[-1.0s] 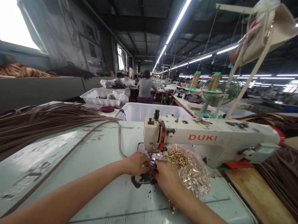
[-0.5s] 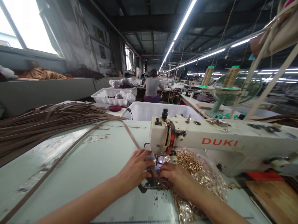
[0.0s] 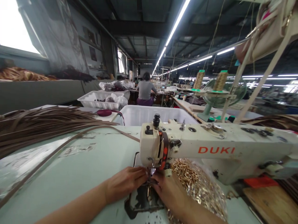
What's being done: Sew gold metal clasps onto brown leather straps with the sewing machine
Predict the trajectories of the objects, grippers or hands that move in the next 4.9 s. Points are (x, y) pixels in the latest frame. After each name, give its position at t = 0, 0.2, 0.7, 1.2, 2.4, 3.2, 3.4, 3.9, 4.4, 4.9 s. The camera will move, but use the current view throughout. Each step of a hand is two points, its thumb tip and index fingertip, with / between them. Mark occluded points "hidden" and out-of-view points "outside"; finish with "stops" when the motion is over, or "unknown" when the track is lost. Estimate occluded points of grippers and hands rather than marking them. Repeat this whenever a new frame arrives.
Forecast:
brown leather strap with gold clasp: (84, 133) (93, 130) (102, 129) (98, 131) (89, 132) (84, 134) (79, 136) (78, 135) stops
left hand: (146, 185)/(148, 184) (146, 183)/(151, 180) (146, 182)/(151, 178) (146, 182)/(149, 178) (147, 181)/(150, 179) (145, 173)/(149, 174) (147, 174)/(149, 176) (145, 175)/(147, 176) stops
right hand: (154, 184)/(149, 183) (157, 184)/(152, 181) (156, 186)/(153, 187) (160, 186)/(154, 187) (163, 182)/(159, 184) (162, 178)/(159, 175) (157, 197)/(152, 185) (163, 177)/(158, 173) (159, 172)/(156, 169) (163, 174)/(156, 169)

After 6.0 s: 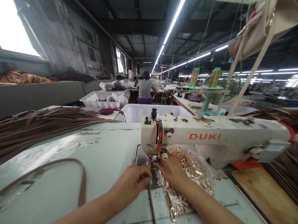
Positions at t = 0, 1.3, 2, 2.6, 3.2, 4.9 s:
brown leather strap with gold clasp: (70, 160) (149, 190) (153, 182) (152, 180) (152, 178) (151, 175)
left hand: (151, 181)/(154, 183) (153, 201)/(151, 171) (150, 192)/(153, 169) (141, 182)/(154, 170) (143, 182)/(154, 174) (148, 187)/(156, 177)

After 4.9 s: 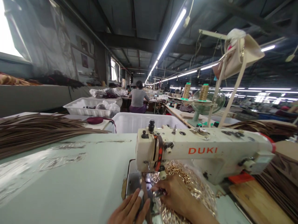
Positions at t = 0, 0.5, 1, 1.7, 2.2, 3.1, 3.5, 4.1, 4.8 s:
clear plastic bag of gold clasps: (186, 185) (186, 185) (186, 185) (186, 185) (186, 185) (181, 199) (190, 191) (193, 189) (193, 189)
left hand: (142, 216)/(153, 201) outside/(151, 202) outside/(151, 201) outside/(150, 203) outside/(151, 203) outside/(152, 205) outside/(150, 204) outside/(150, 205) outside/(153, 207)
right hand: (162, 191)/(156, 194) (164, 192)/(155, 193) (161, 190)/(155, 192) (160, 189)/(155, 192) (160, 189)/(155, 192) (172, 171)/(166, 163) (187, 167)/(182, 159) (158, 187)/(167, 194) (162, 181)/(169, 188)

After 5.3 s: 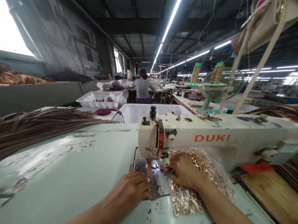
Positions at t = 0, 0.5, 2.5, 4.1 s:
brown leather strap with gold clasp: (151, 177) (147, 166) (130, 184) hidden
left hand: (155, 195)/(154, 191) (149, 171)/(150, 173) (136, 184)/(149, 171) unknown

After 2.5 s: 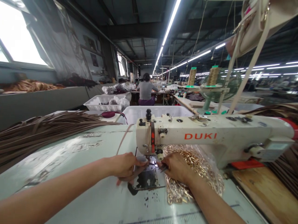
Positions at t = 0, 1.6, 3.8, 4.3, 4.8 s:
brown leather strap with gold clasp: (130, 177) hidden hidden hidden (151, 185)

